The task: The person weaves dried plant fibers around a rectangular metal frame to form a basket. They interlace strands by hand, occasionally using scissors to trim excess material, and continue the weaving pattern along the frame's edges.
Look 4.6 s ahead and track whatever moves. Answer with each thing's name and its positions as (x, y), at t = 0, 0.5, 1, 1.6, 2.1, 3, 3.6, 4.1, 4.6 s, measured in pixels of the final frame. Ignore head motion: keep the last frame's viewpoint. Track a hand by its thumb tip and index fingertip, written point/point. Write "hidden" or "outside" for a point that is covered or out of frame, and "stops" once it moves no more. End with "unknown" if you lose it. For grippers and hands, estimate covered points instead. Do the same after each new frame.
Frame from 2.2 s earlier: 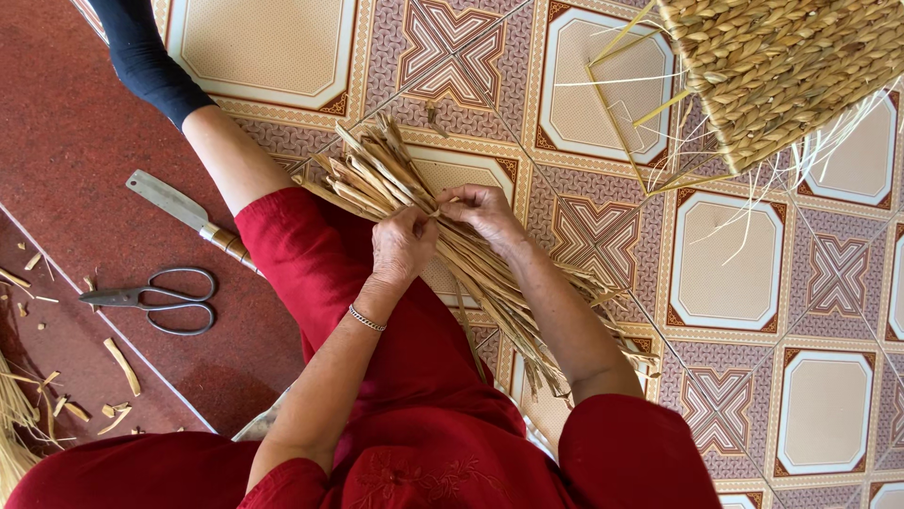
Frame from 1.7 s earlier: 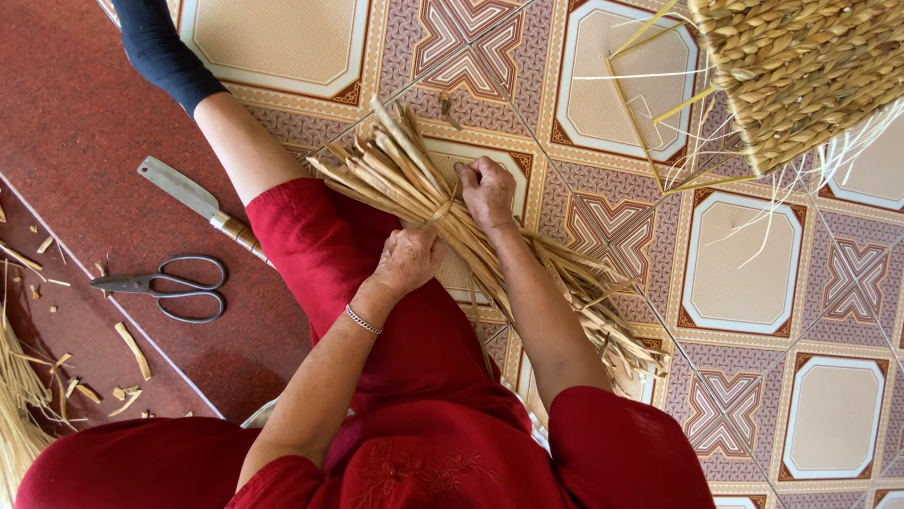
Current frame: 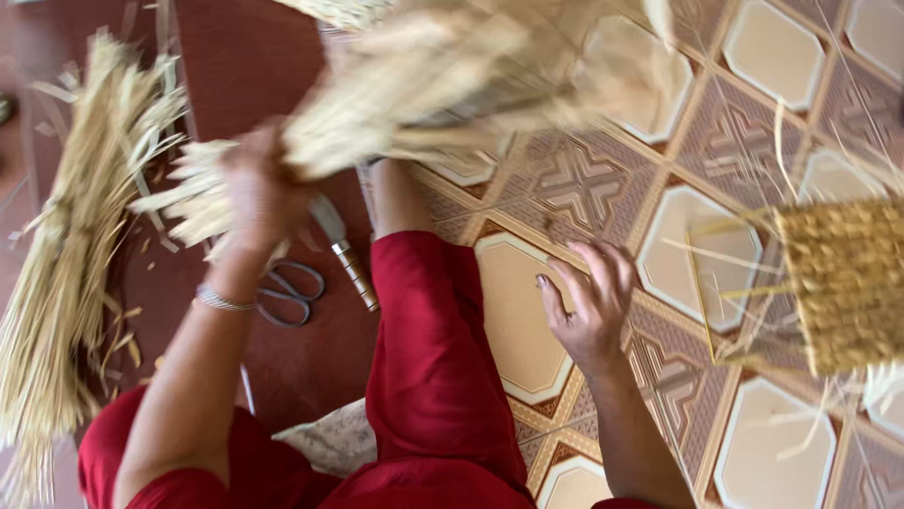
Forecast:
tied bundle of tan dried stalks: (410, 92) (399, 99) (392, 105) (210, 213) stops
partly woven basket on metal frame: (833, 287) (833, 287) (854, 274) (838, 141) outside (405, 65) (423, 88) (400, 100) (395, 103)
right hand: (548, 277)/(561, 264) (840, 367)/(844, 371) (852, 334)/(827, 325) outside outside outside (474, 178)/(494, 171) (450, 224)/(462, 214) (513, 164)/(518, 173)

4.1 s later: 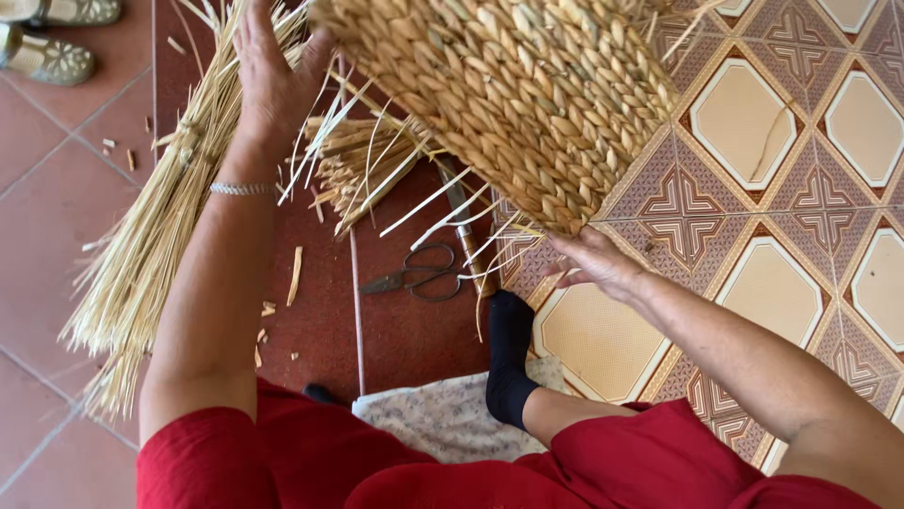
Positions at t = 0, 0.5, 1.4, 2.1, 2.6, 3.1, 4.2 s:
partly woven basket on metal frame: (501, 99) (492, 101) (393, 262) stops
black metal scissors: (412, 277) (412, 277) (412, 277) (412, 277) (562, 388) (656, 412) outside
knife with wooden handle: (465, 230) (465, 230) (465, 230) (501, 284) (472, 325) (449, 358) (449, 358)
left hand: (324, 43)/outside (329, 116)/(322, 132) (372, 228)/(378, 225) (399, 362)/(419, 332) (460, 469)/(472, 421) (509, 463)/(500, 477) outside
right hand: (551, 241)/(556, 232) (640, 192)/(638, 202) (520, 326)/(511, 311) (510, 313)/(492, 287) (551, 407)/(534, 382) (513, 433)/(506, 423) outside

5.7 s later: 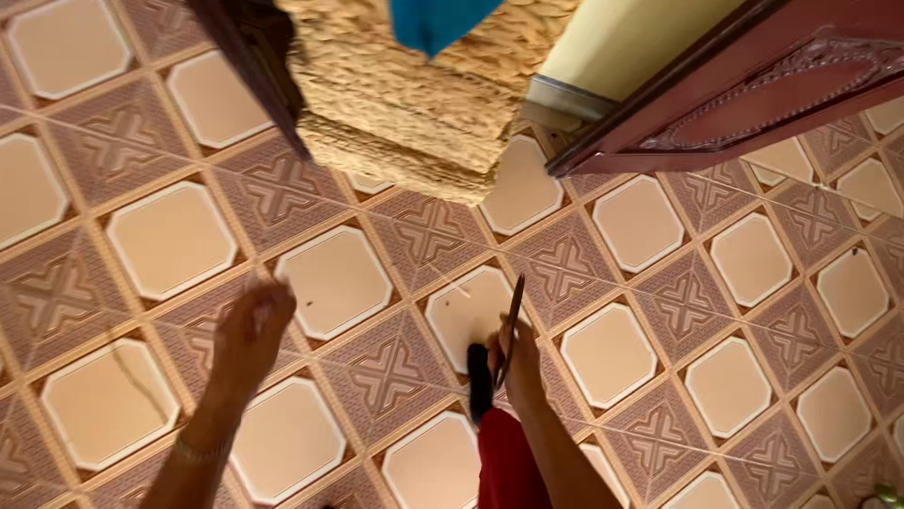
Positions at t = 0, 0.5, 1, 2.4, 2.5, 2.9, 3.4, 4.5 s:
black metal scissors: (508, 332) (513, 286) (543, 257) (552, 181) stops
blue cloth: (441, 21) (360, 46) (295, 66) (346, 328) (343, 345) (380, 393) (382, 381) (532, 310)
blue cloth: hidden hidden hidden (370, 236) (379, 244) (456, 196) (669, 144) (738, 303)
short pale fiber strip: (452, 284) (452, 284) (452, 284) (452, 284) (452, 284) (452, 284) (452, 284) (562, 241)
right hand: (508, 331)/(500, 322) (517, 287)/(511, 297) (541, 267)/(542, 270) (410, 247)/(399, 251) (415, 244)/(404, 252) (511, 171)/(497, 174) (639, 140)/(652, 125) (597, 261)/(605, 253)

